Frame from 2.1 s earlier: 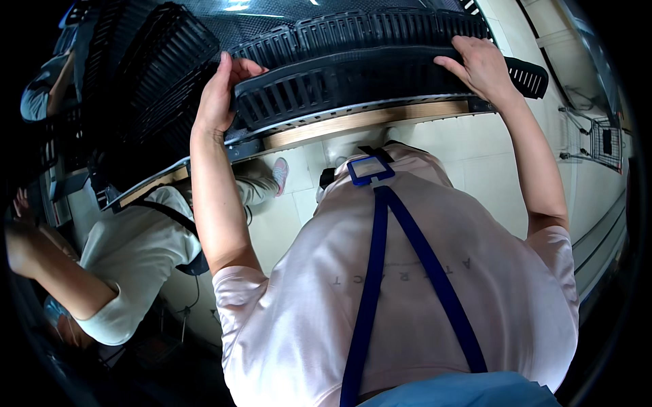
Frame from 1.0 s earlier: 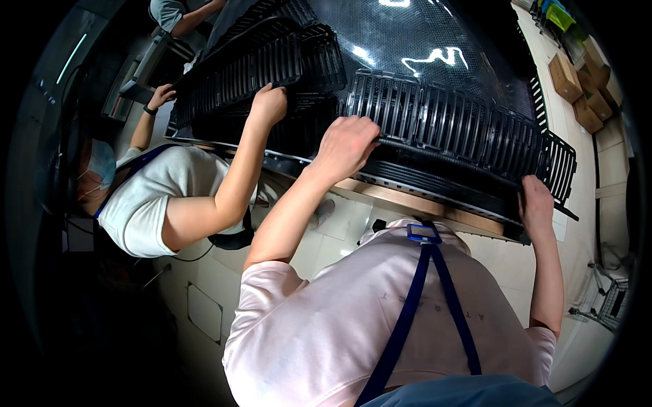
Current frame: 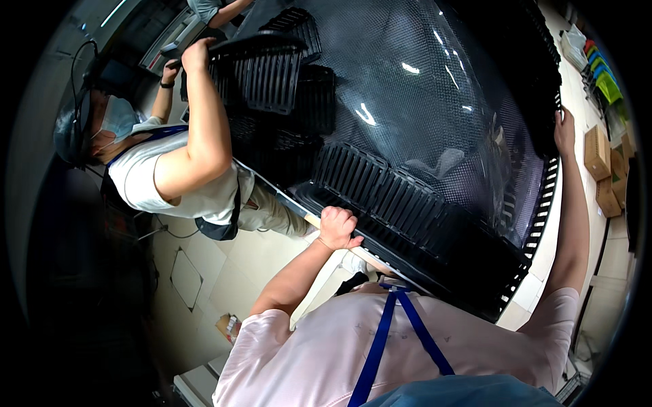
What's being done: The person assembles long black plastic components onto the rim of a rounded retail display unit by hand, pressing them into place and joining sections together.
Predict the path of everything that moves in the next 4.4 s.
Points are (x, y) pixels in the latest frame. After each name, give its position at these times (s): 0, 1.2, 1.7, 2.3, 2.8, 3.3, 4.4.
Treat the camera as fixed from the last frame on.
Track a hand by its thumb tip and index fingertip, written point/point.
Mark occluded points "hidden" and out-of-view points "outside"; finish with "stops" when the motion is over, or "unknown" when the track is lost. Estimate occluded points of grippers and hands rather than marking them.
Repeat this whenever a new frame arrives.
long black slotted plastic fence panel: (548, 86) (584, 123) (410, 226) (410, 232) (394, 218) (399, 231) (417, 248)
left hand: (365, 240)/(355, 218) (359, 238)/(348, 216) (374, 232)/(368, 216) (377, 232)/(374, 217) (314, 176)/(303, 164) (349, 209)/(336, 198) (338, 203)/(323, 196)
right hand: (556, 109)/(562, 104) (589, 140)/(591, 144) (456, 282)/(461, 283) (461, 279)/(467, 282) (466, 276)/(471, 280) (454, 280)/(459, 283) (468, 306)/(481, 315)

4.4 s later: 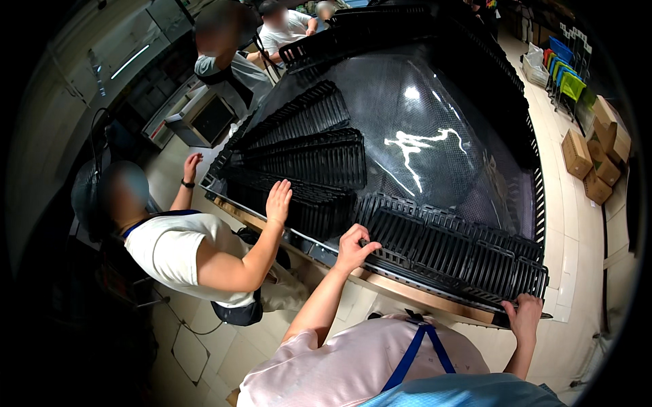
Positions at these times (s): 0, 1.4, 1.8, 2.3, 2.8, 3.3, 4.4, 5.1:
long black slotted plastic fence panel: (456, 254) (463, 244) (454, 248) (456, 246) (457, 249) (455, 240) (454, 248) (454, 246)
left hand: (379, 245)/(364, 241) (319, 191)/(321, 187) (341, 226)/(343, 223) (357, 236)/(358, 231) (361, 241)/(362, 236) stops
right hand: (504, 304)/(517, 306) (567, 286)/(574, 287) (536, 299)/(543, 300) (505, 296)/(517, 288) (495, 291)/(504, 288) stops

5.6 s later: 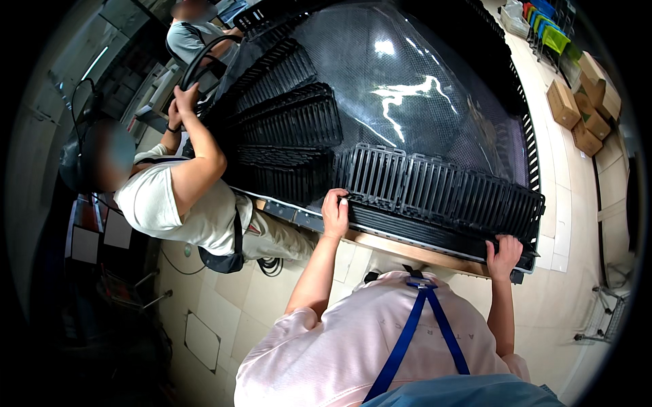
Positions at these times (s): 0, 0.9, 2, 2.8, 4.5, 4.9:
long black flexible edge trim strip: hidden hidden hidden (514, 188) (515, 183) (537, 260)
left hand: (343, 201)/(344, 195) (348, 195)/(347, 190) (423, 192)/(426, 177) (504, 177)/(507, 131) (502, 171)/(498, 169) (553, 232)/(570, 239)
right hand: (489, 241)/(498, 238) (494, 220)/(504, 210) (493, 108)/(495, 103) (553, 200)/(549, 194) (534, 257)/(534, 248) (538, 250)/(536, 242)

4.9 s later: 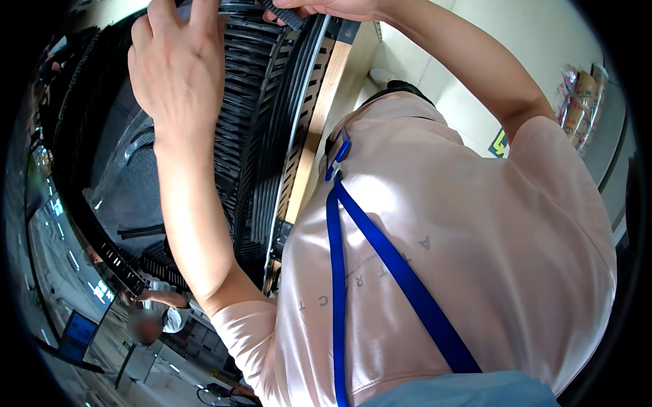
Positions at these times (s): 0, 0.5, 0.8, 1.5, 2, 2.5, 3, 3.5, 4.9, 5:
long black slotted plastic fence panel: (250, 117) (254, 164) (247, 152) (244, 142) (246, 144) (243, 143) (246, 141) (250, 143) (252, 154) (257, 155)
long black flexible edge trim strip: (280, 12) (155, 103) (183, 105) (155, 115) (156, 119) (142, 122) (148, 113) (180, 112) (233, 149) (220, 156)
left hand: (204, 17)/outside (251, 42)/(250, 6) (271, 61)/(266, 52) (257, 61)/(257, 57) (256, 63)/(261, 55) (258, 62)/(260, 54) (257, 58)/(260, 49) (264, 56)/(267, 49) (306, 86)/(297, 65) (326, 109)/(330, 91)
right hand: (270, 6)/(258, 12) (254, 9)/(238, 13) (257, 8)/(241, 9) outside/(217, 4) outside/(216, 1) (234, 9)/(216, 10) (242, 18)/(225, 20) (283, 30)/(273, 22) (297, 46)/(282, 35) (291, 45)/(276, 34)

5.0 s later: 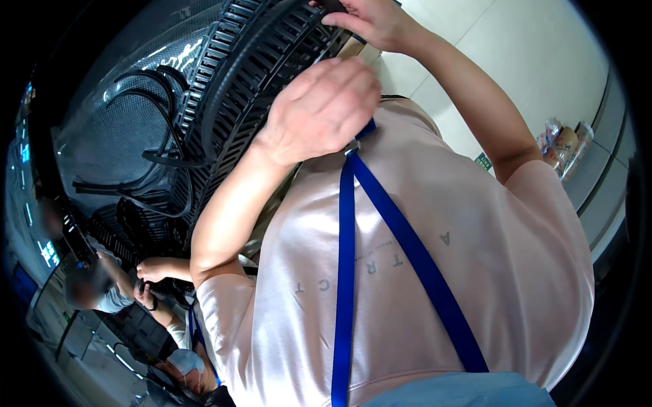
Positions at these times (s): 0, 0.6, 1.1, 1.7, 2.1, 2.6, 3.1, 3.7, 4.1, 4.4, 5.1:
long black slotted plastic fence panel: (239, 127) (237, 118) (246, 118) (258, 142) (225, 137) (208, 128) (202, 125) (205, 126) (206, 126) (206, 129) (209, 133)
long black flexible edge trim strip: (212, 107) (178, 51) (195, 73) (206, 114) (198, 119) (189, 102) (207, 20) (214, 24) (217, 23) (217, 22) (173, 98)
left hand: (352, 83)/(366, 66) outside (291, 14)/outside (310, 39)/(312, 19) (250, 38)/(245, 9) (232, 28)/(228, 6) (207, 21)/outside (212, 35)/(211, 19) (215, 36)/(212, 20) (214, 34)/(212, 19) (219, 41)/(216, 29)
right hand: (329, 17)/(317, 3) (317, 10)/(312, 1) (315, 10)/outside (324, 32)/(311, 19) outside (305, 34)/outside (296, 28)/outside (290, 37)/outside (289, 38)/outside (287, 37)/outside (294, 45)/(227, 4)

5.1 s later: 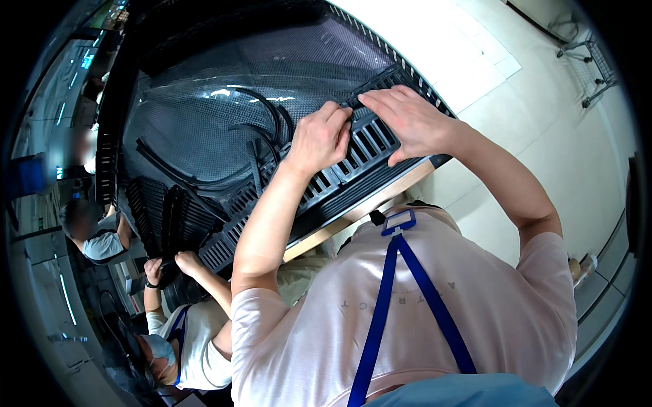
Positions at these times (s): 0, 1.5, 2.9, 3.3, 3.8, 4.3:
long black slotted plastic fence panel: (306, 193) (290, 193) (288, 207) (294, 212) (312, 198) (297, 213)
long black flexible edge trim strip: (288, 148) (294, 158) (291, 171) (293, 175) (310, 160) (300, 175)
left hand: (346, 125)/(348, 114) (317, 128)/(328, 126) (362, 178)/(341, 130) (311, 183)/(304, 154) (312, 182)/(305, 157) (312, 186)/(309, 156)
right hand: (393, 155)/(364, 98) (375, 161)/(355, 105) (379, 167)/(356, 120) (392, 159)/(363, 99) (404, 159)/(409, 92) (353, 198)/(321, 142)

